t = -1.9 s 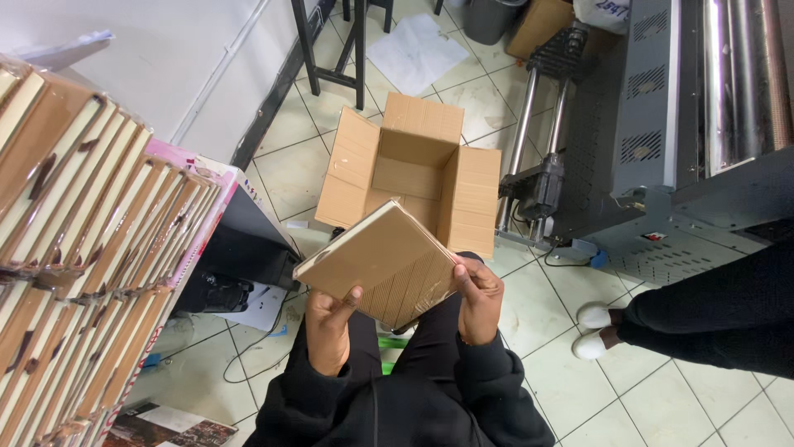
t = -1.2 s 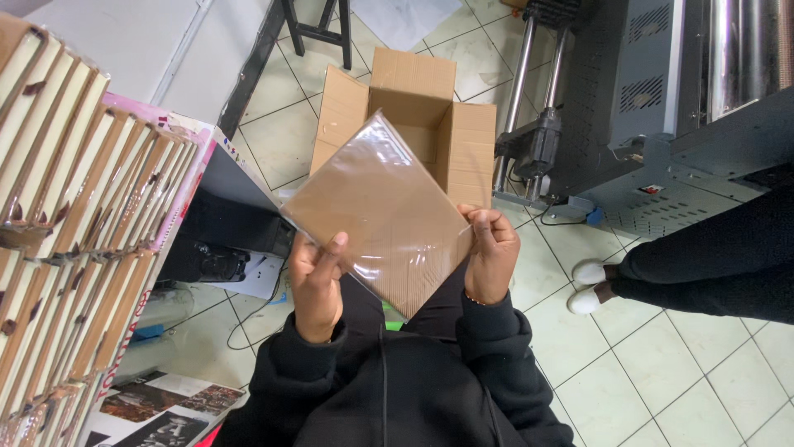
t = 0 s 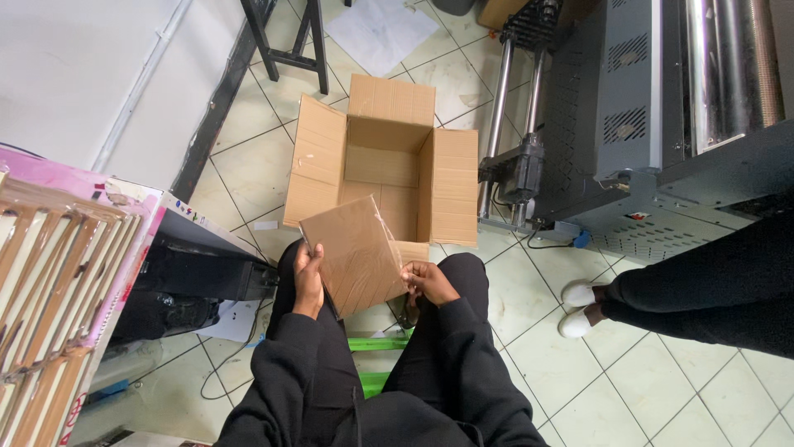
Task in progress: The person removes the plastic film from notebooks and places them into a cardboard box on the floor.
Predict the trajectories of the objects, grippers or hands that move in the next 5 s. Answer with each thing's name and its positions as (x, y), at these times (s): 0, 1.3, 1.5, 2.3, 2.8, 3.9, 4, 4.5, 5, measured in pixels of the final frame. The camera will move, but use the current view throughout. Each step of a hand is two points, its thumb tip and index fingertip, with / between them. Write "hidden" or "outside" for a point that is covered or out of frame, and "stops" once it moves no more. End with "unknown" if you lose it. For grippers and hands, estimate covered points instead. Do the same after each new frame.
tan notebook: (354, 255) (348, 252) (349, 251) (361, 225) (354, 212) (352, 209) (349, 209) (274, 199) (270, 198)
clear plastic film sleeve: (356, 255) (351, 252) (352, 251) (365, 227) (359, 214) (355, 215) (351, 214) (285, 206) (280, 206)
left hand: (320, 240)/(320, 234) (313, 242)/(311, 238) (316, 240)/(314, 237) (337, 227)/(324, 217) (338, 232)/(316, 211) (353, 236)/(324, 215) (346, 235)/(318, 214) (266, 222)/(234, 215) (274, 226)/(236, 219)
right hand: (399, 279)/(400, 278) (403, 262)/(404, 268) (396, 268)/(398, 264) (431, 237)/(435, 230) (432, 258)/(455, 263) (386, 278)/(388, 270) (392, 277)/(394, 286) (402, 296)/(394, 301) (387, 284)/(389, 281)

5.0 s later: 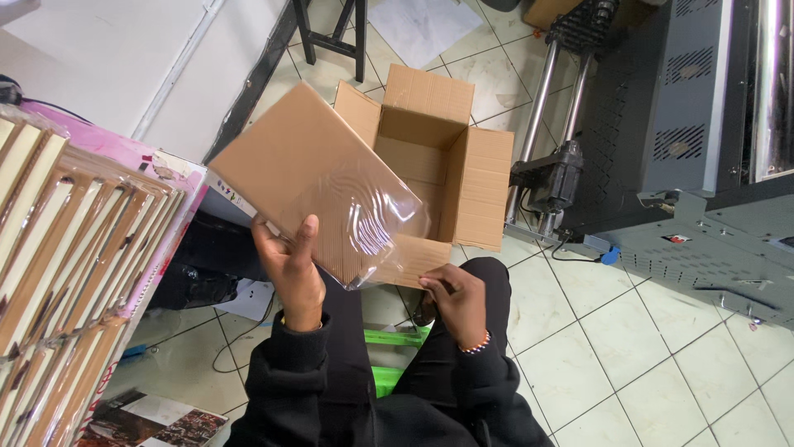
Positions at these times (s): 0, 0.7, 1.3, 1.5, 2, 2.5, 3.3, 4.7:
tan notebook: (315, 183) (331, 183) (382, 226) (386, 231) (414, 245) (419, 244) (433, 258) (397, 316)
clear plastic film sleeve: (325, 191) (333, 186) (382, 226) (386, 231) (414, 245) (419, 244) (433, 258) (397, 316)
left hand: (317, 211)/(280, 201) (338, 227)/(294, 209) (293, 254)/(291, 227) (301, 274)/(302, 258) (325, 282)/(329, 286) (346, 289)/(343, 289) (282, 307)/(281, 310) (308, 266)/(307, 269)
right hand: (418, 280)/(421, 278) (426, 271)/(418, 244) (445, 260)/(433, 241) (465, 255)/(440, 237) (486, 256)/(465, 237) (482, 262)/(458, 243) (492, 275)/(491, 271) (491, 286)/(474, 282)

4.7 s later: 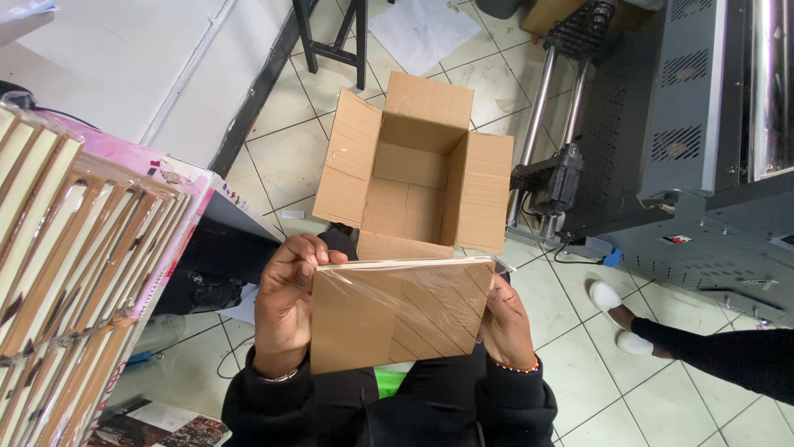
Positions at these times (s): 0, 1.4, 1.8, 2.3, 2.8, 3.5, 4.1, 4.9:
tan notebook: (397, 313) (448, 256) (458, 268) (452, 264) (412, 285) (419, 280) (417, 287) (429, 336)
clear plastic film sleeve: (397, 313) (448, 256) (458, 268) (452, 264) (412, 285) (419, 280) (414, 287) (425, 336)
left hand: (308, 263)/(308, 266) (354, 292)/(351, 295) (359, 310)/(349, 315) (350, 306)/(344, 308) (319, 322)/(310, 334) (301, 313)/(301, 316) (323, 318)/(316, 326) (349, 287)/(358, 278)
right hand: (490, 283)/(473, 280) (515, 278)/(513, 260) (524, 284)/(525, 265) (515, 285)/(522, 260) (500, 293)/(481, 270) (511, 300)/(498, 274) (500, 295)/(482, 278) (515, 304)/(497, 285)

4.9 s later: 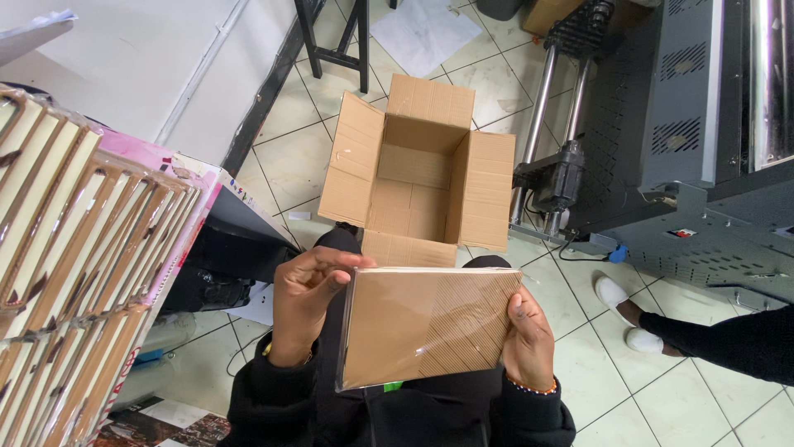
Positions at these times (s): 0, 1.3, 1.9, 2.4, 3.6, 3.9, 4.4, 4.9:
tan notebook: (428, 324) (424, 323) (402, 319) (430, 286) (515, 262) (495, 255) (476, 233) (457, 191)
clear plastic film sleeve: (424, 324) (411, 322) (383, 317) (407, 281) (349, 175) (302, 185) (307, 131) (307, 131)
left hand: (348, 272)/(358, 266) (346, 302)/(336, 327) (326, 286)/(334, 310) (316, 293)/(342, 280) (322, 218)/(332, 212) (299, 204)/(307, 197) (309, 205)/(313, 210) (378, 212)/(365, 207)
right hand: (514, 294)/(496, 276) (504, 306)/(487, 293) (470, 314)/(455, 285) (504, 296)/(497, 274) (570, 288)/(568, 274) (552, 274)/(548, 262) (525, 247)/(524, 240) (463, 201)/(480, 185)

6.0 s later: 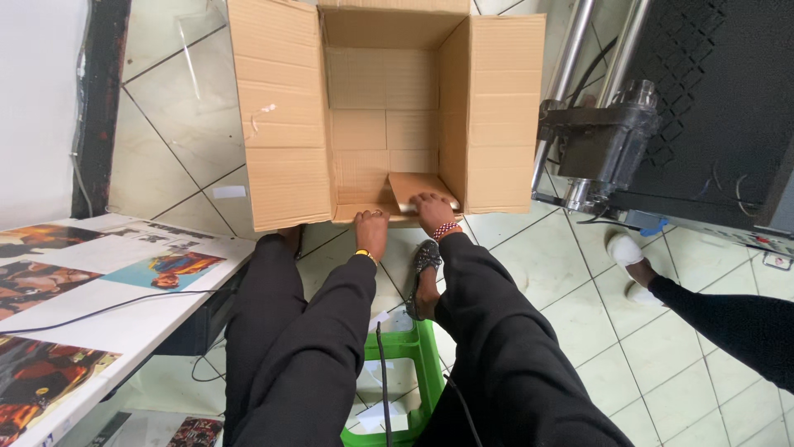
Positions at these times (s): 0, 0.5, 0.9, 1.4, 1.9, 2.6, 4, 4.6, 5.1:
tan notebook: (422, 192) (421, 196) (416, 196) (416, 202) (423, 215) (434, 215) (444, 234) stops
open cardboard box: (392, 114) (393, 115) (395, 116) (392, 122) (392, 122) (394, 125) (384, 196) stops
left hand: (384, 218)/(386, 219) (385, 220)/(389, 220) (385, 223)/(391, 219) (415, 226)/(406, 200) (415, 220)/(418, 211) (420, 224)/(408, 218) outside/(288, 408) outside unknown
right hand: (415, 209)/(412, 198) (422, 197)/(412, 195) (422, 196)/(417, 192) (426, 189)/(432, 191) (436, 180)/(441, 189) (486, 167)/(494, 156) (402, 347)/(395, 328) outside unknown

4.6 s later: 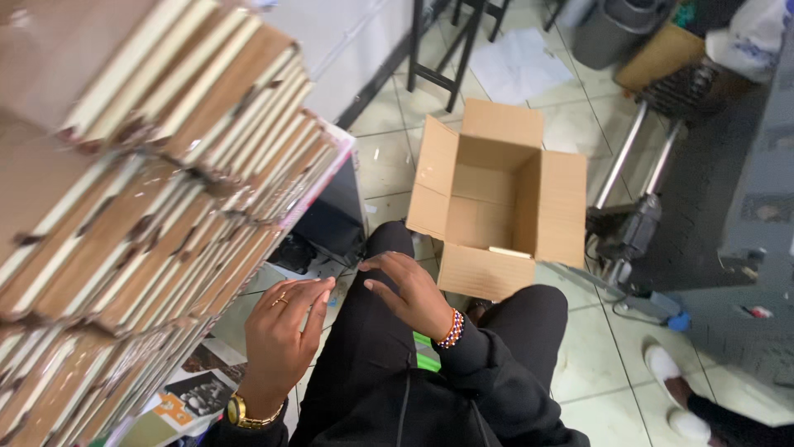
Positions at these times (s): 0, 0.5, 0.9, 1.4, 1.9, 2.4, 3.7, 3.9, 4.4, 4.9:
tan notebook: (62, 56) (62, 56) (6, 32) (41, 91) (375, 264) (431, 262) (459, 276) (444, 272) (450, 303) (442, 324)
left hand: (325, 294)/(333, 282) (258, 322)/(264, 313) (270, 317)/(283, 308) (282, 310)/(283, 293) (119, 314)/(244, 240) (361, 281)/(362, 243) (387, 286)/(387, 252) (378, 287)/(378, 252) (395, 324)/(392, 274) (379, 338)/(388, 293)
right hand: (364, 284)/(360, 270) (238, 259)/(227, 241) (70, 166)/(51, 69) (174, 174)/(158, 168) (512, 395)/(499, 329) (534, 324)/(554, 315) (559, 323)/(552, 325) (552, 318)/(533, 322) (562, 296)/(562, 287) (541, 282)/(532, 274)

